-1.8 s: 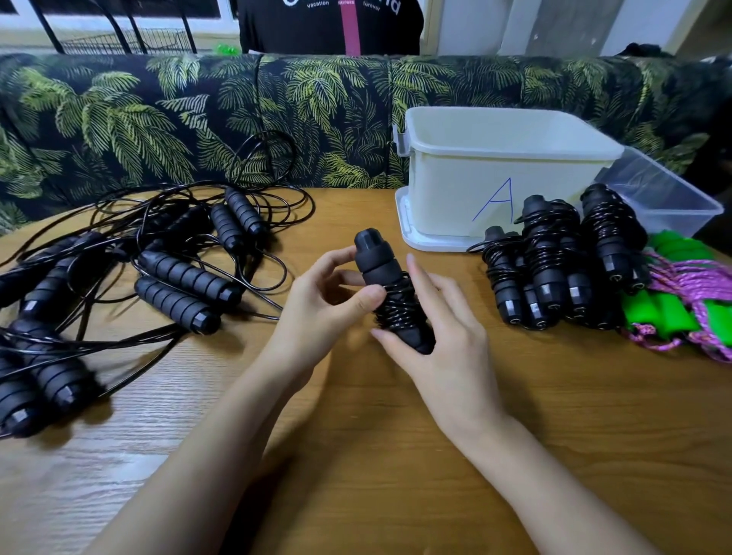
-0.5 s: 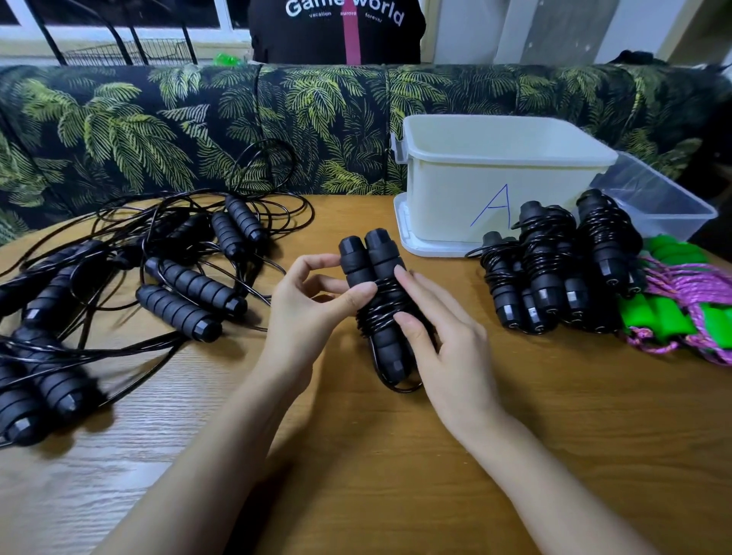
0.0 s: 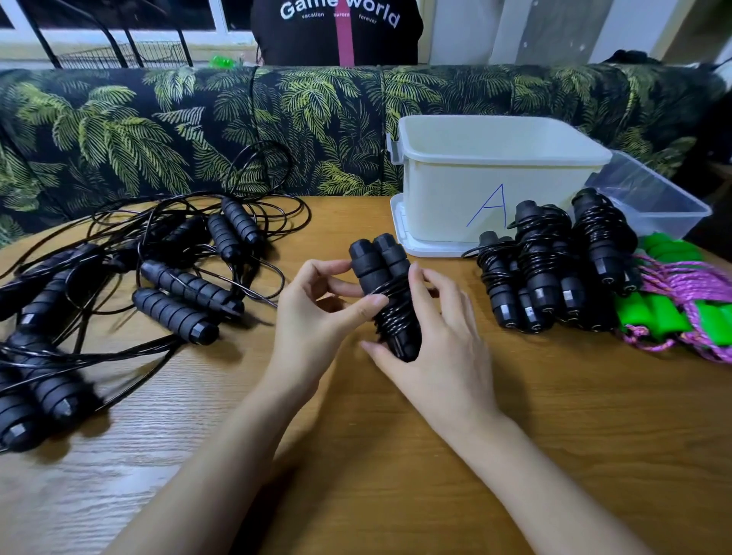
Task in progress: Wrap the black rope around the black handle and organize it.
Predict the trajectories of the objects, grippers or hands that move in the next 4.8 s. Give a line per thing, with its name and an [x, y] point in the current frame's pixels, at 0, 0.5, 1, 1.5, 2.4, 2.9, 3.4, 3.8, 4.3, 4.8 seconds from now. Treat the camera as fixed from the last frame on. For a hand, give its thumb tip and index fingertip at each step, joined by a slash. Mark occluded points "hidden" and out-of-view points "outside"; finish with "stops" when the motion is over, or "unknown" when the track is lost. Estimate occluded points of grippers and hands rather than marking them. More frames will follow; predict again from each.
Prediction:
black jump rope with foam handles: [392, 300] [403, 298] [394, 300] [392, 299] [387, 297] [392, 286] [421, 283] [400, 291] [407, 298] [394, 304]
left hand: [389, 300]/[354, 266] [388, 303]/[370, 264] [376, 303]/[375, 266] [380, 296]/[361, 256] [369, 284]/[353, 256] [378, 285]/[361, 256] [383, 292]/[388, 276] [369, 288]/[382, 268] [380, 295]/[373, 269] [369, 292]/[368, 244]
right hand: [362, 342]/[414, 267] [376, 335]/[419, 266] [380, 336]/[401, 268] [367, 343]/[397, 262] [393, 308]/[403, 250] [382, 340]/[416, 251] [400, 324]/[412, 256] [381, 330]/[401, 256] [381, 328]/[416, 254] [385, 326]/[399, 259]

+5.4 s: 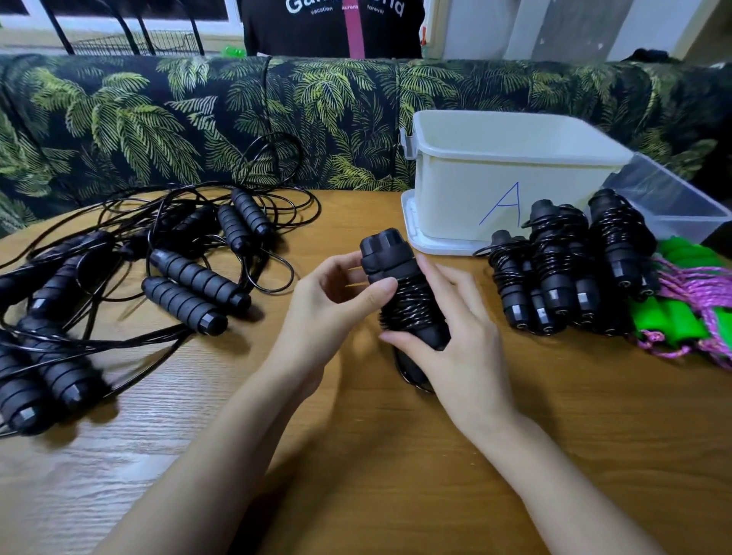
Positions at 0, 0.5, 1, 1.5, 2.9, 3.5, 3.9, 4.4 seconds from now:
black jump rope with foam handles: [407, 303] [407, 306] [399, 305] [417, 292] [428, 282] [403, 303] [393, 302] [422, 294]
left hand: [392, 288]/[381, 257] [380, 281]/[369, 256] [380, 273]/[355, 257] [403, 297]/[383, 266] [404, 291]/[378, 240] [372, 271]/[385, 257] [378, 279]/[374, 260] [392, 291]/[404, 251]
right hand: [381, 337]/[418, 254] [388, 337]/[420, 249] [396, 320]/[410, 250] [396, 333]/[439, 251] [413, 312]/[443, 245] [398, 313]/[418, 254] [360, 338]/[394, 256] [393, 327]/[418, 252]

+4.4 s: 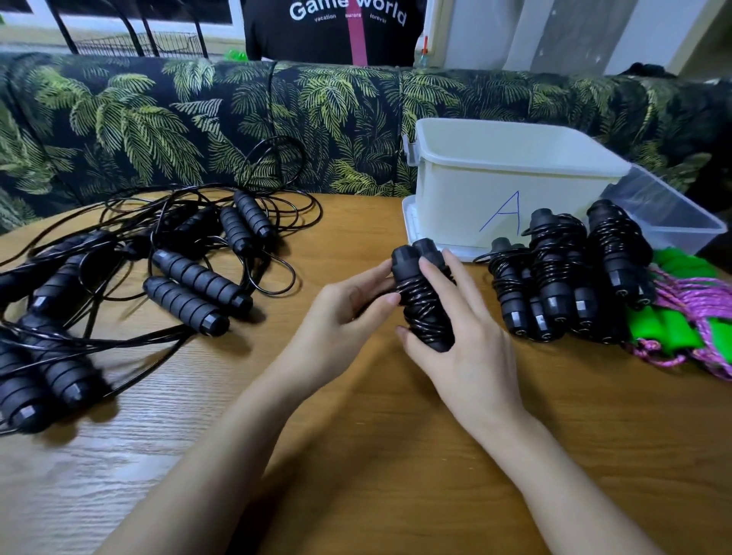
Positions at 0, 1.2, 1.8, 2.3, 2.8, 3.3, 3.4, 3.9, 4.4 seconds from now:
black jump rope with foam handles: [424, 299] [409, 309] [392, 325] [459, 252] [463, 281] stops
black jump rope with foam handles: [193, 293] [193, 293] [193, 293] [193, 293] [193, 293] [183, 288] [185, 286] [339, 342] [358, 364]
left hand: [394, 296]/[407, 257] [368, 272]/[372, 308] [377, 286]/[383, 275] [350, 285]/[342, 279] [344, 296]/[339, 287] [227, 312]/[177, 264] [234, 318]/[198, 280] [310, 411]/[329, 334] [386, 383]/[335, 314]
right hand: [395, 331]/[421, 257] [388, 339]/[411, 263] [371, 366]/[388, 280] [433, 272]/[468, 218] [404, 310]/[418, 269] [208, 273]/[213, 252] [209, 284]/[207, 264] [347, 363]/[365, 326] [435, 325]/[393, 295]

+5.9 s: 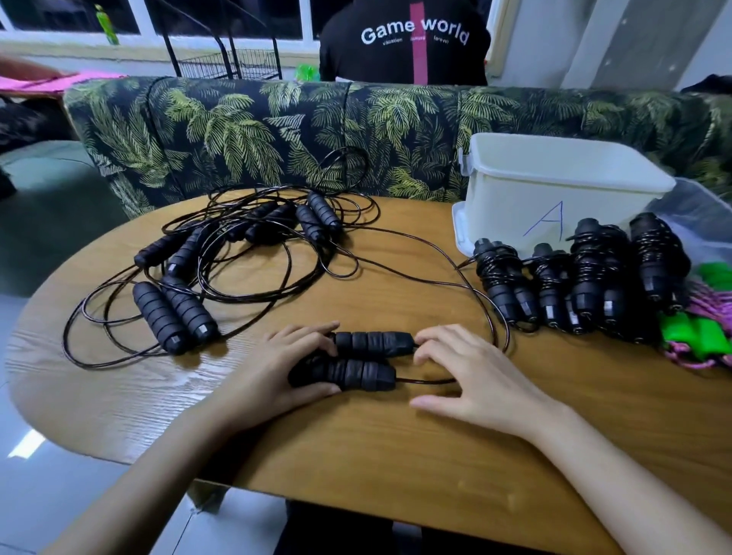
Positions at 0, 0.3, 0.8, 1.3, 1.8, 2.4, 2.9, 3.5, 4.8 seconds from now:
black jump rope with foam handles: [352, 359] [359, 359] [363, 358] [371, 319] [382, 320] [381, 324] [381, 322] [430, 377] [428, 327]
left hand: [342, 388]/[338, 357] [338, 389]/[338, 360] [340, 382]/[351, 353] [352, 345]/[355, 317] [372, 341]/[371, 319] [377, 354]/[376, 312] [364, 346]/[370, 311] [402, 406]/[407, 313] [435, 366]/[412, 280]
right hand: [414, 396]/[417, 366] [426, 373]/[441, 385] [426, 373]/[428, 358] [466, 333]/[485, 336] [381, 388]/[403, 405] [364, 399]/[381, 413] [478, 357]/[492, 377] [429, 293]/[442, 316] [405, 373]/[425, 389]

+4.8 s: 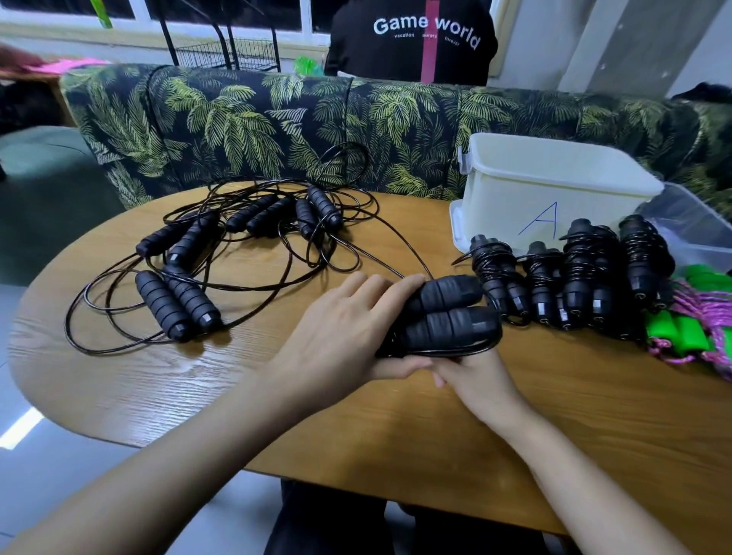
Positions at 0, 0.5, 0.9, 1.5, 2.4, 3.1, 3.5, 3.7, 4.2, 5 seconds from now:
black jump rope with foam handles: [429, 318] [379, 301] [392, 320] [379, 282] [343, 254] [376, 277] [380, 275] [383, 281] [389, 322] [450, 256]
left hand: [435, 355]/[414, 273] [383, 340]/[379, 252] [396, 354]/[364, 244] [396, 332]/[355, 256] [354, 286]/[333, 240] [394, 335]/[345, 277] [401, 331]/[355, 259] [402, 312]/[368, 292] [418, 322]/[390, 330] [438, 288]/[435, 245]
right hand: [406, 361]/[425, 376] [460, 331]/[471, 348] [386, 261]/[399, 280] [430, 345]/[423, 339] [455, 310]/[481, 340] [392, 257]/[401, 293] [397, 331]/[393, 353] [388, 332]/[388, 338] [408, 343]/[396, 268] [470, 254]/[448, 260]

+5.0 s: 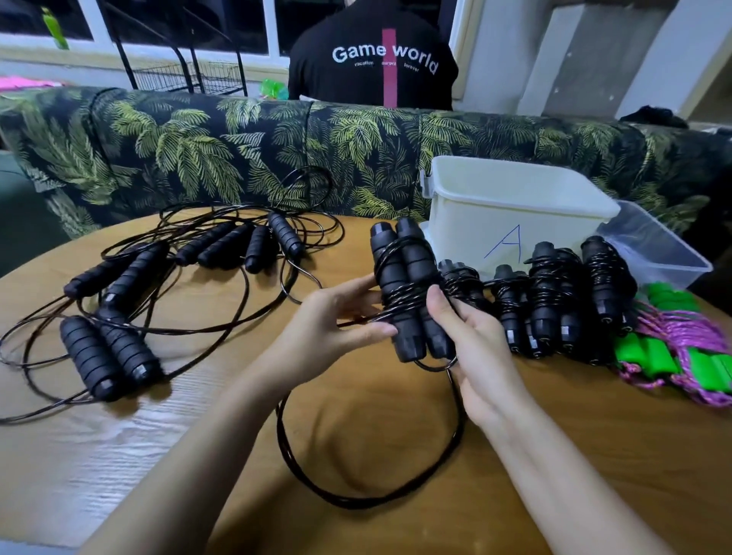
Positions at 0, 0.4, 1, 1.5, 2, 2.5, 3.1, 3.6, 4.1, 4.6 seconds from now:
black jump rope with foam handles: [409, 291] [414, 295] [413, 293] [454, 320] [473, 326] [451, 314] [423, 300] [414, 308] [422, 304] [427, 304]
left hand: [398, 327]/[395, 279] [390, 314]/[390, 282] [400, 355]/[392, 304] [339, 334]/[339, 310] [315, 354]/[293, 333] [413, 338]/[404, 352] [404, 296]/[416, 306] [401, 313]/[390, 299] [402, 314]/[400, 293] [407, 314]/[410, 288]
right hand: [430, 290]/[409, 294] [425, 297]/[446, 250] [406, 341]/[399, 274] [440, 357]/[436, 286] [462, 374]/[463, 305] [433, 341]/[446, 273] [422, 325]/[434, 266] [420, 318]/[429, 279] [441, 312]/[452, 269] [396, 346]/[433, 282]

